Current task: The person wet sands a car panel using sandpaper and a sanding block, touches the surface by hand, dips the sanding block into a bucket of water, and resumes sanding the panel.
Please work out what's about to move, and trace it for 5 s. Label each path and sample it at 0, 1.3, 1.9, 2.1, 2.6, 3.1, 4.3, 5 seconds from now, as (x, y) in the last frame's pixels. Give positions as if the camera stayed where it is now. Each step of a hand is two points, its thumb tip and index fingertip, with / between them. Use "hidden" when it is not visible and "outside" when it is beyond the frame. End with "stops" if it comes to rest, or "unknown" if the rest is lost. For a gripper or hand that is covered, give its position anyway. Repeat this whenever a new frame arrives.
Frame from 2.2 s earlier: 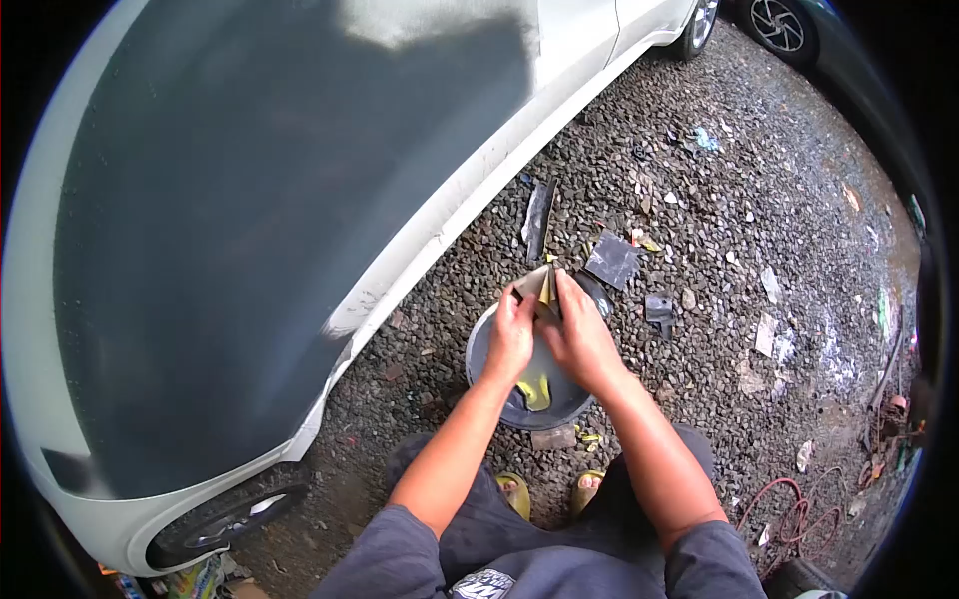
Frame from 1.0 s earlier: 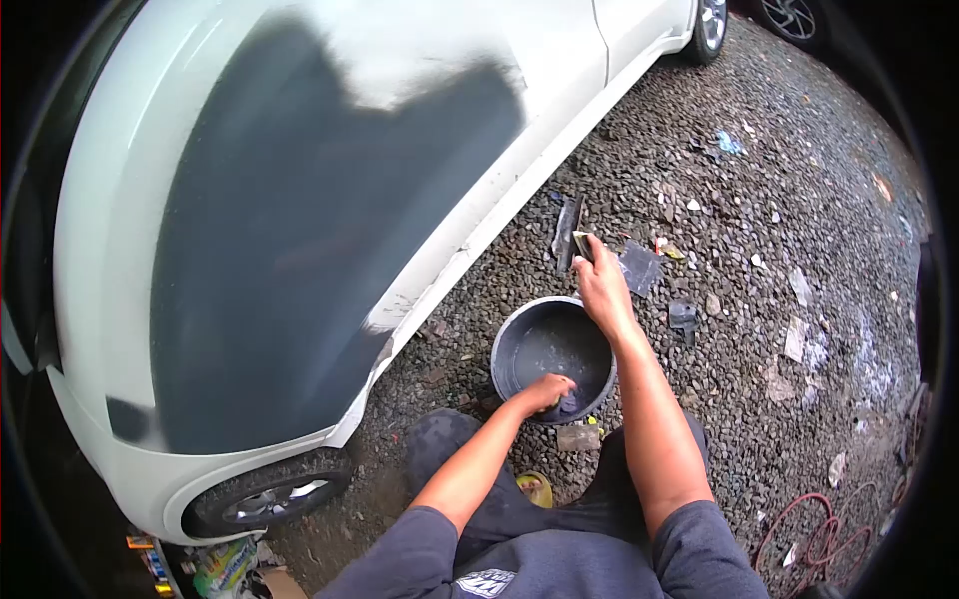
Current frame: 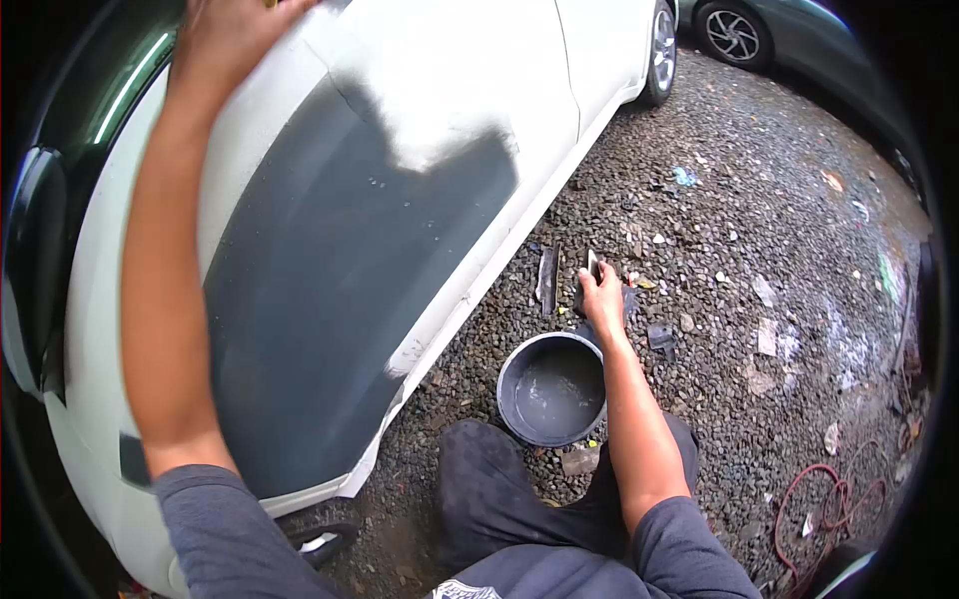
sanding block wrapped in black sandpaper: (595, 268) (496, 172) (459, 201) (470, 194) (506, 160) (502, 163) (442, 242) (507, 159)
yellow and gray cloth: (307, 4) outside outside outside outside outside outside outside
right hand: (582, 269)/(601, 261) (493, 165)/(508, 161) (442, 213)/(469, 198) (454, 205)/(478, 189) (491, 164)/(510, 157) (498, 158)/(512, 155) (427, 249)/(454, 234) (497, 160)/(514, 156)

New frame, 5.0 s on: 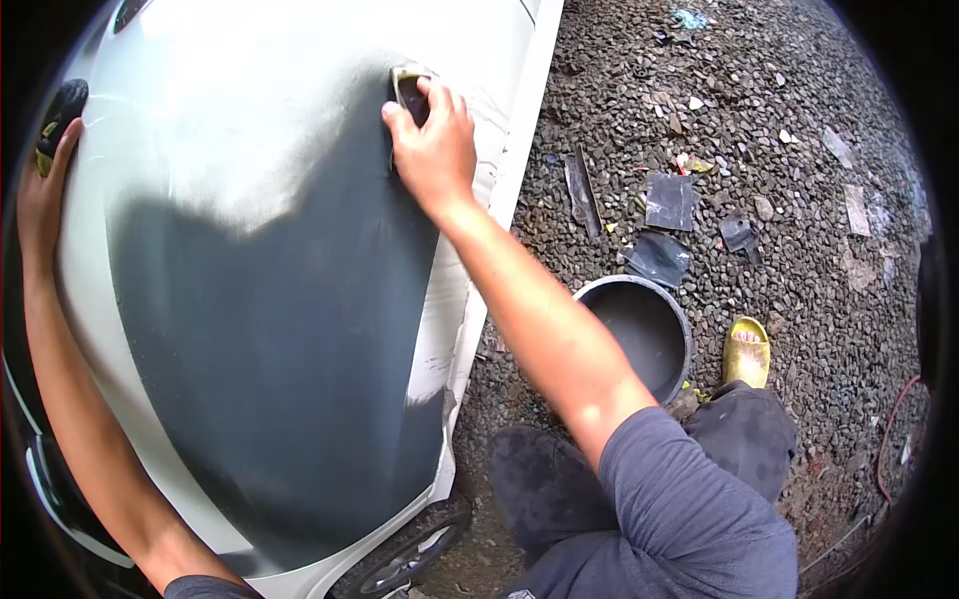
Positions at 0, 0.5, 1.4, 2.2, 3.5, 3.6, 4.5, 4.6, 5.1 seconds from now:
sanding block wrapped in black sandpaper: (409, 102) (392, 111) (370, 96) (389, 113) (405, 94) (370, 144) (383, 142) (336, 248) (353, 220)
right hand: (392, 113)/(420, 90) (377, 126)/(405, 96) (354, 116)/(378, 74) (370, 133)/(388, 99) (394, 92)/(415, 72) (354, 168)/(375, 132) (361, 163)/(392, 133) (331, 268)/(353, 215) (342, 250)/(368, 200)

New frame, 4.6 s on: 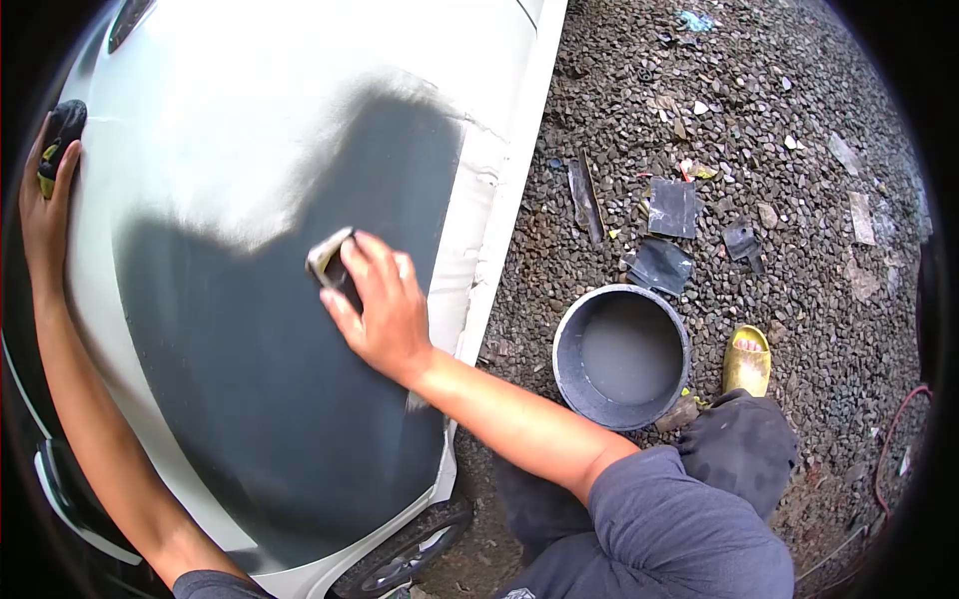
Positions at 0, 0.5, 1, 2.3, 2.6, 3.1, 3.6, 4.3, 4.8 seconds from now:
sanding block wrapped in black sandpaper: (336, 265) (352, 237) (374, 177) (376, 324) (406, 148) (404, 130) (379, 138) (336, 235) (375, 157)
right hand: (331, 284)/(352, 233) (342, 266)/(366, 217) (361, 204)/(388, 161) (359, 335)/(387, 297) (391, 154)/(427, 134) (382, 151)/(413, 123) (363, 168)/(389, 125) (340, 268)/(350, 223) (364, 185)/(388, 142)

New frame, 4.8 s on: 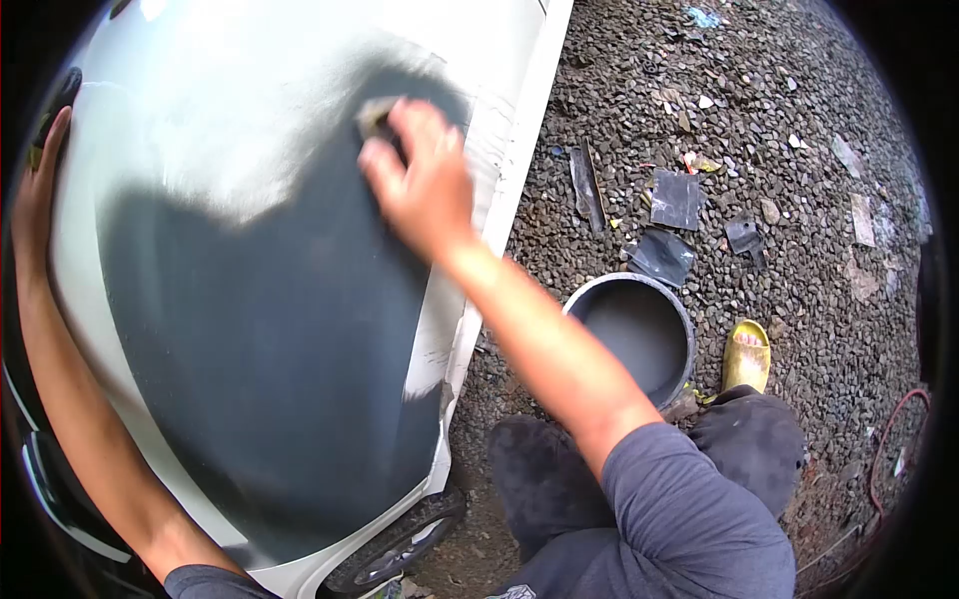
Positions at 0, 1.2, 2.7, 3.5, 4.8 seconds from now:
sanding block wrapped in black sandpaper: (381, 127) (334, 250) (509, 88) (589, 162) (648, 100)
yellow and gray cloth: hidden hidden (79, 100) hidden (623, 377)
right hand: (368, 155)/(396, 112) (333, 290)/(351, 233) (518, 59)/(532, 60) (598, 143)/(610, 142) (686, 79)/(674, 73)

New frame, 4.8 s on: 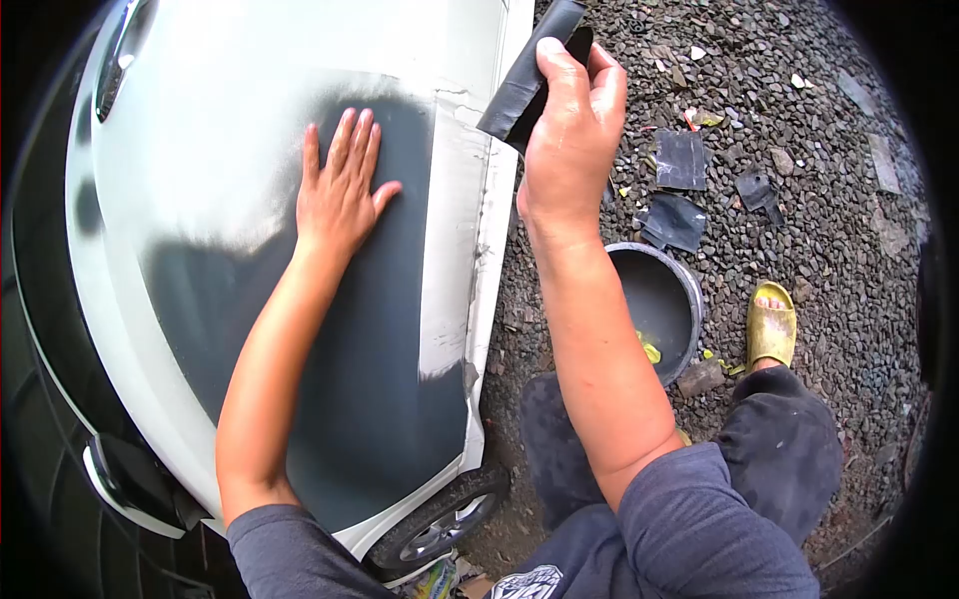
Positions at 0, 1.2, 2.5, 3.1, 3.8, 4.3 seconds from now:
sanding block wrapped in black sandpaper: (533, 78) (528, 105) (529, 111) (516, 146) (518, 162) (539, 156)
left hand: (397, 187)/(375, 126) (409, 153)/(382, 103) (471, 211)/(426, 163) (462, 375)/(422, 356) (453, 245)/(389, 227) (467, 246)/(403, 220)
right hand: (558, 44)/(564, 39) (544, 76)/(559, 67) (541, 80)/(556, 72) (516, 115)/(534, 106) (512, 132)/(528, 123) (529, 128)/(556, 116)

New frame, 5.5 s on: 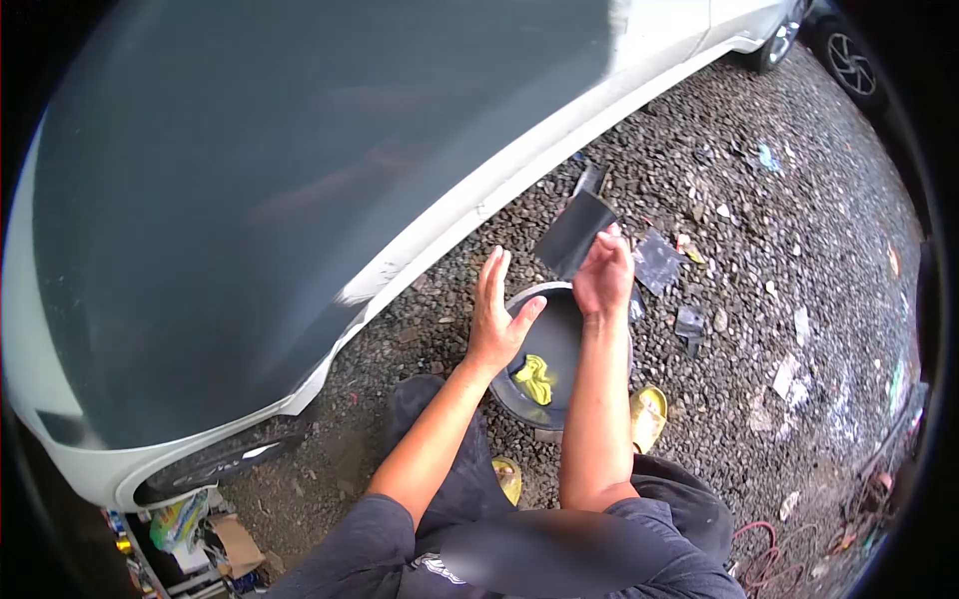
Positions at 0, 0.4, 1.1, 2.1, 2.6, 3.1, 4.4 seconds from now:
sanding block wrapped in black sandpaper: (575, 235) (559, 275) (534, 267) (640, 272) (659, 227) (683, 326) (620, 36)
yellow and gray cloth: (530, 377) (530, 377) (530, 377) (530, 377) (548, 378) (611, 352) hidden
left hand: (539, 298)/(506, 253) (541, 289)/(534, 276) (534, 294)/(533, 284) (625, 418)/(632, 397) (544, 380)/(543, 368) (628, 322)/(617, 316) unknown
right hand: (600, 232)/(595, 209) (580, 267)/(561, 246) (536, 280)/(551, 255) (650, 260)/(645, 258) (674, 209)/(668, 215) (679, 334)/(680, 348) (622, 23)/(613, 59)

